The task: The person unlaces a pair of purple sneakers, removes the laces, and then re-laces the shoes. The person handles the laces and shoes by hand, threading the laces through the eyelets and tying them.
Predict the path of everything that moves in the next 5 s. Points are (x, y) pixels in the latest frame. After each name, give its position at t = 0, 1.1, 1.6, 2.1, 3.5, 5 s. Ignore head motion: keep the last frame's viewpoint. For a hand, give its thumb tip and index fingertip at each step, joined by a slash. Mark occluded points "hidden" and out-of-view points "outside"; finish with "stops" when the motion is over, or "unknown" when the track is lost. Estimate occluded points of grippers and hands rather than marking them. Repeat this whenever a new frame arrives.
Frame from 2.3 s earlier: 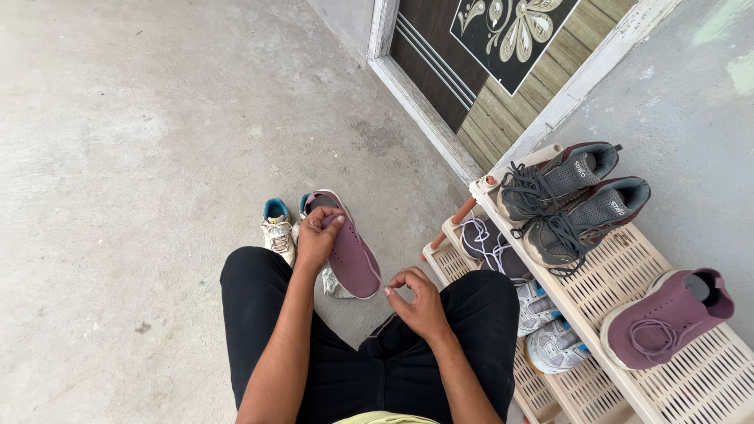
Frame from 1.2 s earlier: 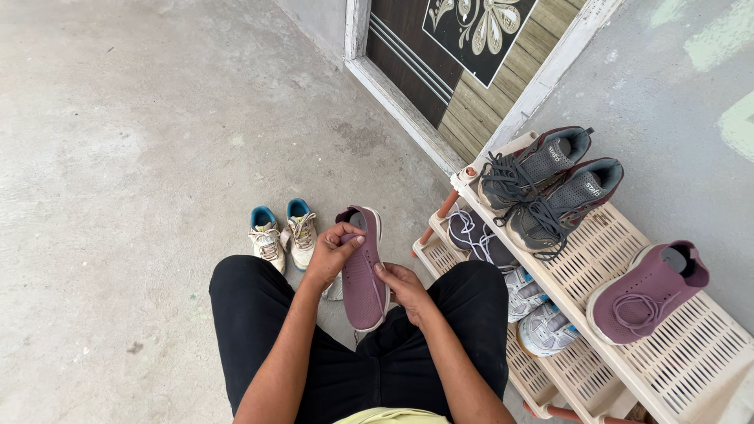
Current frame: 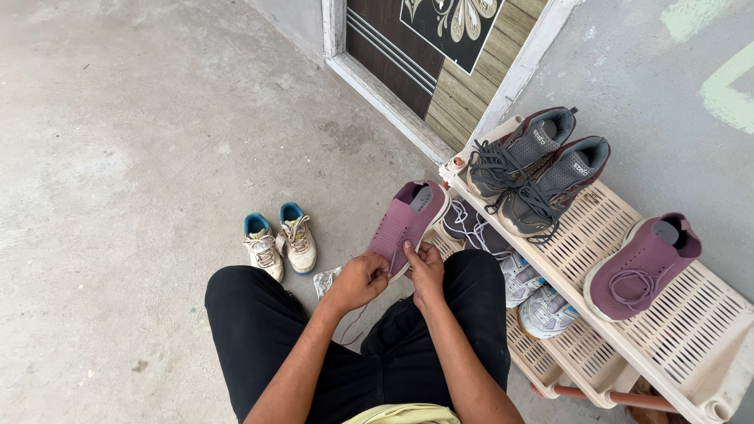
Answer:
purple knit sneaker: (402, 230) (385, 249) (412, 224) (409, 227) (422, 225) (593, 224)
purple shoelace: (377, 283) (376, 298) (394, 284) (397, 288) (415, 296) (514, 270)
left hand: (384, 278)/(382, 276) (392, 282)/(387, 285) (408, 271)/(397, 265) (408, 266)/(406, 271) (416, 301)/(411, 301) (538, 271)/(533, 237)
right hand: (407, 244)/(410, 244) (405, 248)/(397, 249) (428, 238)/(427, 232) (424, 241)/(425, 235) (434, 234)/(430, 228) (539, 280)/(562, 259)

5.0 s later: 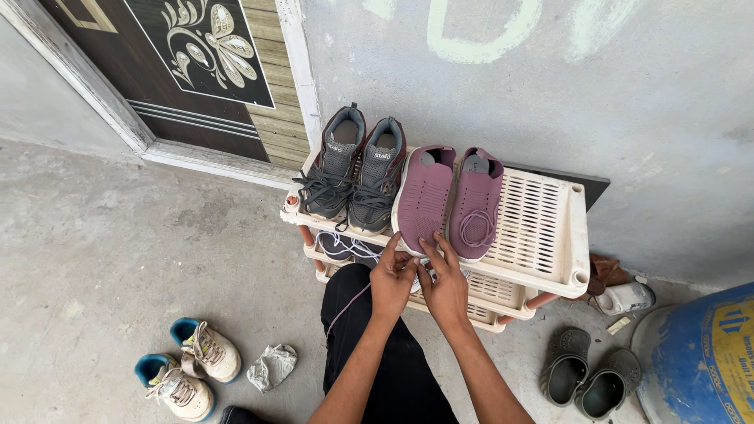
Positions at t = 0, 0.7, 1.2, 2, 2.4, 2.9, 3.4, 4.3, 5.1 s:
purple shoelace: (395, 272) (383, 269) (293, 355) (285, 321) (263, 323) (261, 329) (273, 330) (300, 314) (419, 260)
left hand: (414, 259)/(395, 232) (382, 268)/(380, 248) (286, 338)/(283, 337) (276, 347)/(281, 345) (256, 332)/(260, 336) (254, 337)/(252, 344) (256, 331)/(255, 339) (279, 307)/(298, 295) (407, 238)/(417, 247)
right hand: (417, 269)/(422, 241) (392, 282)/(394, 260) (283, 336)/(275, 329) (310, 265)/(299, 265) (272, 318)/(265, 326) (273, 306)/(265, 318) (274, 311)/(270, 329) (296, 302)/(287, 309) (421, 270)/(418, 264)

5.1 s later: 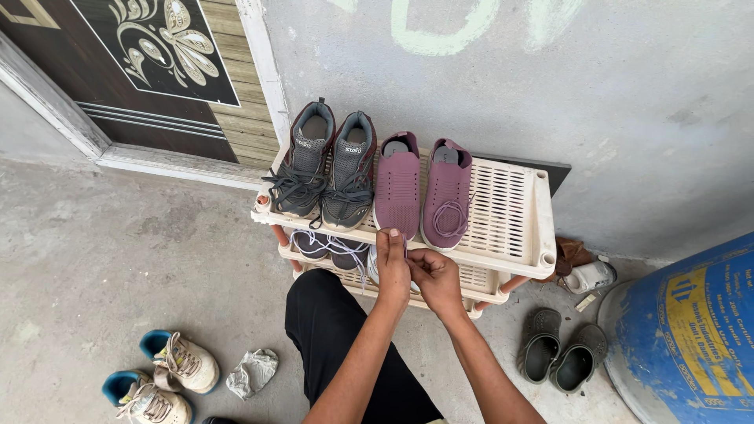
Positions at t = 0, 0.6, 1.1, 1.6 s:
purple shoelace: (405, 252) (402, 207) (398, 207) (400, 220)
left hand: (393, 231)/(402, 239) (388, 199)/(390, 207) (386, 220)/(390, 202) (398, 239)/(389, 210)
right hand: (408, 262)/(405, 256) (413, 212)/(413, 206) (410, 216)/(399, 199) (459, 229)/(483, 212)

